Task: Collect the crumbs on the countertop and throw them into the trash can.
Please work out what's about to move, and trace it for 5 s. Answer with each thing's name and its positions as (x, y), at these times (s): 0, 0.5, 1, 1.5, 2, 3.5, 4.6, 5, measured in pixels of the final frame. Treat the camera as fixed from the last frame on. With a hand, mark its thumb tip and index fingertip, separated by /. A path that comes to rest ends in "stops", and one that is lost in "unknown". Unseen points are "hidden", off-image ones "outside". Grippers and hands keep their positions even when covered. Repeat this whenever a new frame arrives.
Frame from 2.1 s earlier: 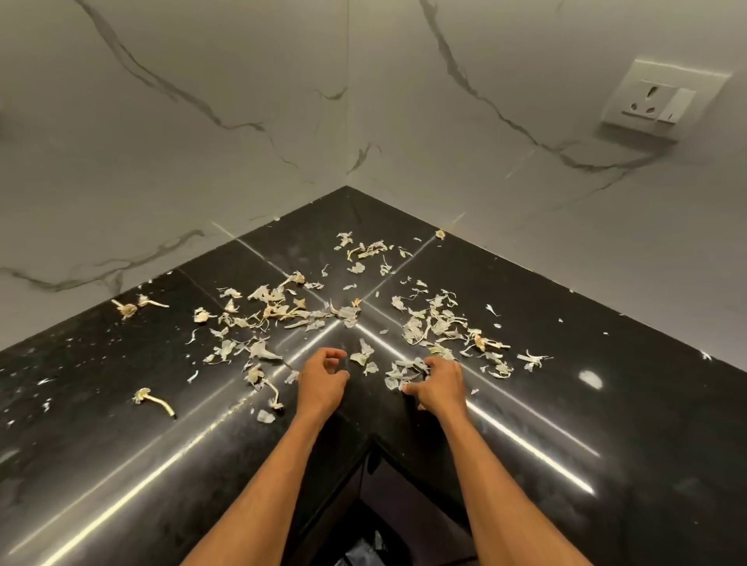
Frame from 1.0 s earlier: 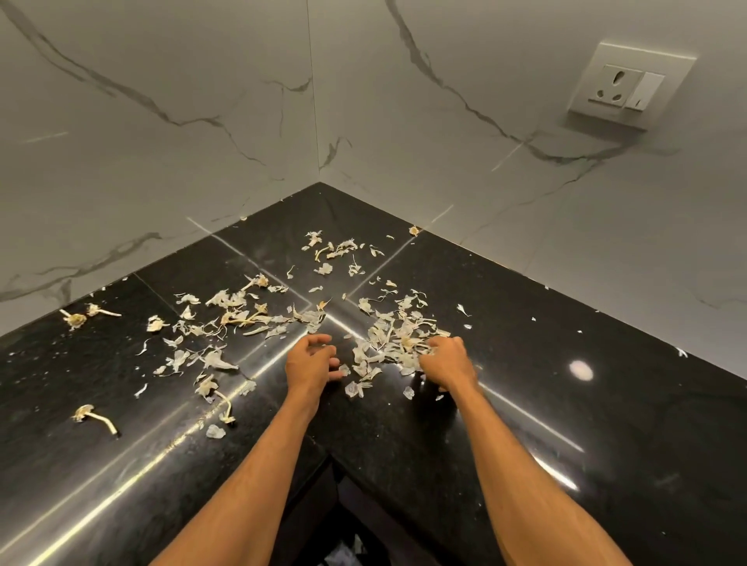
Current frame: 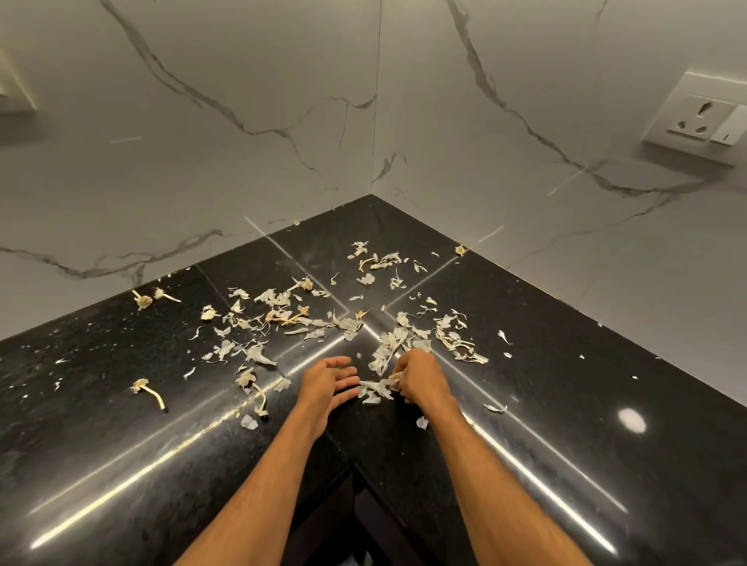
bunch of garlic peels: (391, 356) (370, 359) (362, 370) (340, 378) (323, 382) (387, 371) (325, 358) (321, 356)
left hand: (344, 377)/(351, 365) (340, 344)/(372, 352) (355, 354)/(376, 350) (342, 363)/(355, 355) (325, 367)/(338, 361) (378, 354)/(395, 347) (316, 345)/(329, 332) (311, 344)/(327, 330)
right hand: (407, 384)/(395, 382) (374, 371)/(367, 362) (394, 365)/(391, 342) (410, 439)/(412, 397) (353, 391)/(383, 347) (475, 377)/(472, 363) (363, 393)/(376, 359) (364, 371)/(356, 363)

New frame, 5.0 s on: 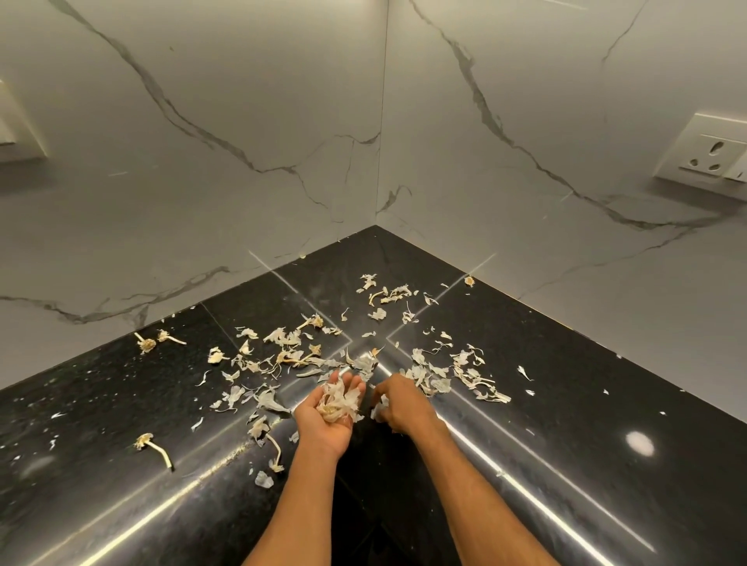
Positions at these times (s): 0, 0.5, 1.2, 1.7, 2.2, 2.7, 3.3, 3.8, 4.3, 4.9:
bunch of garlic peels: (338, 401) (363, 400) (385, 399) (371, 384) (356, 392) (357, 391) (378, 393) (372, 400) (327, 398) (297, 407)
left hand: (327, 388)/(343, 373) (353, 388)/(368, 373) (374, 383)/(391, 365) (359, 368)/(380, 354) (346, 375)/(364, 360) (346, 376)/(365, 362) (361, 376)/(380, 362) (359, 381)/(383, 363) (318, 379)/(340, 362) (287, 386)/(312, 370)
right hand: (383, 415)/(373, 407) (376, 403)/(375, 395) (426, 376)/(427, 342) (442, 392)/(469, 357) (415, 381)/(424, 355) (401, 392)/(396, 373) (383, 389)/(384, 380) (368, 367)/(370, 356) (388, 453)/(401, 400) (352, 417)/(366, 382)

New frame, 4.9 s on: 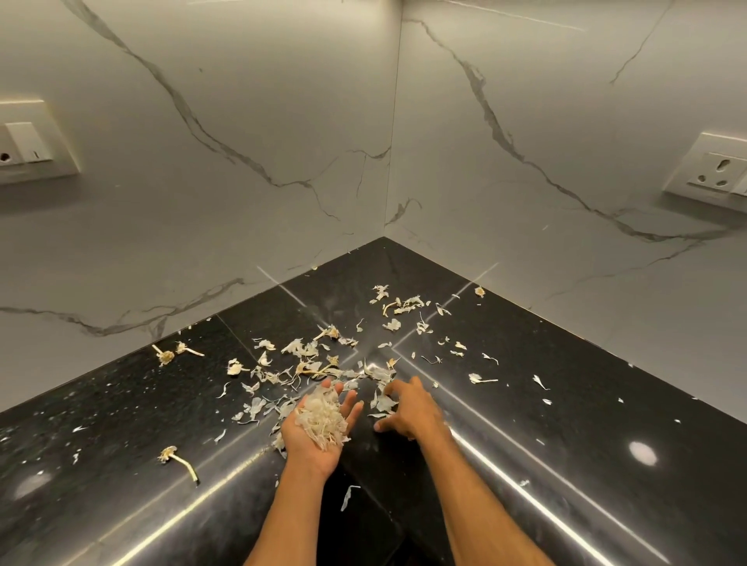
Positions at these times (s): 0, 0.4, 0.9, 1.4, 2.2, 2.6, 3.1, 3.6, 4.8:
bunch of garlic peels: (321, 418) (324, 422) (374, 419) (367, 405) (338, 411) (338, 414) (344, 415) (418, 395) (378, 393)
left hand: (311, 397)/(334, 381) (316, 400)/(339, 385) (359, 397)/(383, 377) (355, 394)/(375, 377) (324, 397)/(345, 378) (323, 399)/(344, 381) (328, 401)/(350, 383) (403, 378)/(419, 363) (364, 380)/(390, 366)
right hand: (374, 428)/(386, 393) (403, 412)/(396, 416) (374, 398)/(376, 386) (421, 443)/(426, 402) (403, 432)/(393, 421) (387, 410)/(390, 413) (400, 415)/(392, 412) (426, 377)/(429, 372) (528, 403)/(525, 400)

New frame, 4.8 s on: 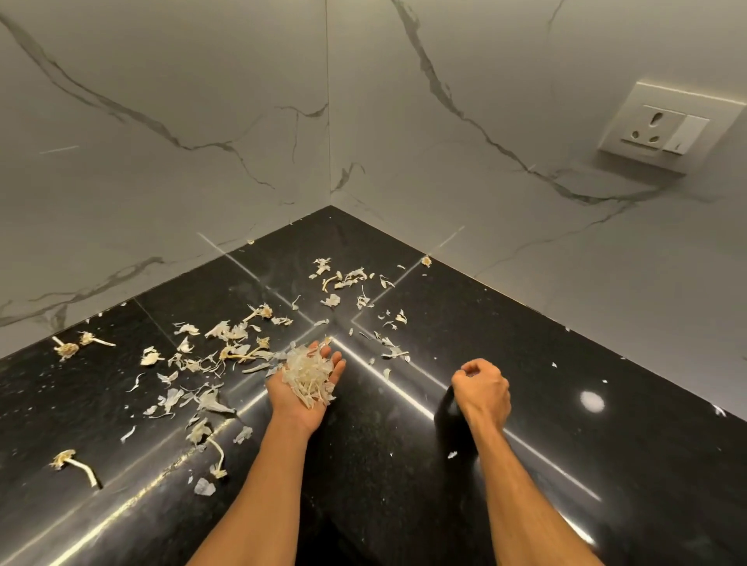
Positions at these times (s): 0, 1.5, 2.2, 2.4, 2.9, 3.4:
bunch of garlic peels: (307, 375) (267, 372) (276, 364) (272, 364) (236, 387) (225, 391)
left hand: (291, 362)/(320, 346) (257, 358)/(282, 341) (264, 351)/(287, 334) (259, 353)/(284, 334) (221, 375)/(246, 356) (207, 378)/(235, 357)
right hand: (461, 375)/(458, 372) (364, 353)/(373, 326) (347, 342)/(341, 327) (376, 350)/(394, 331) (311, 360)/(314, 332) (286, 359)/(283, 359)

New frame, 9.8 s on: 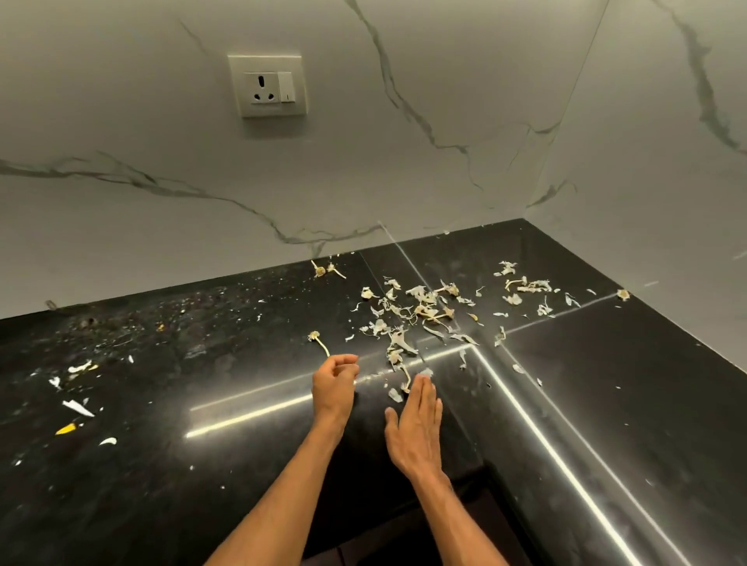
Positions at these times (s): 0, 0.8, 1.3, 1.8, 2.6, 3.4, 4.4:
pile of garlic peels and stalks: (409, 317) (410, 317) (411, 311) (405, 316) (402, 321) (402, 321) (431, 315)
small cluster of garlic peels: (524, 287) (524, 287) (524, 287) (524, 287) (524, 287) (522, 283) (475, 297)
left hand: (355, 369)/(359, 362) (390, 348)/(378, 322) (430, 333)/(425, 314) (459, 330)/(463, 319) (502, 309)/(504, 300) (499, 290)/(502, 281) (455, 282)/(455, 275)
right hand: (393, 404)/(427, 373) (420, 342)/(427, 318) (464, 341)/(493, 325) (539, 333)/(549, 315) (570, 310)/(567, 294) (540, 287)/(545, 278) (496, 282)/(492, 276)

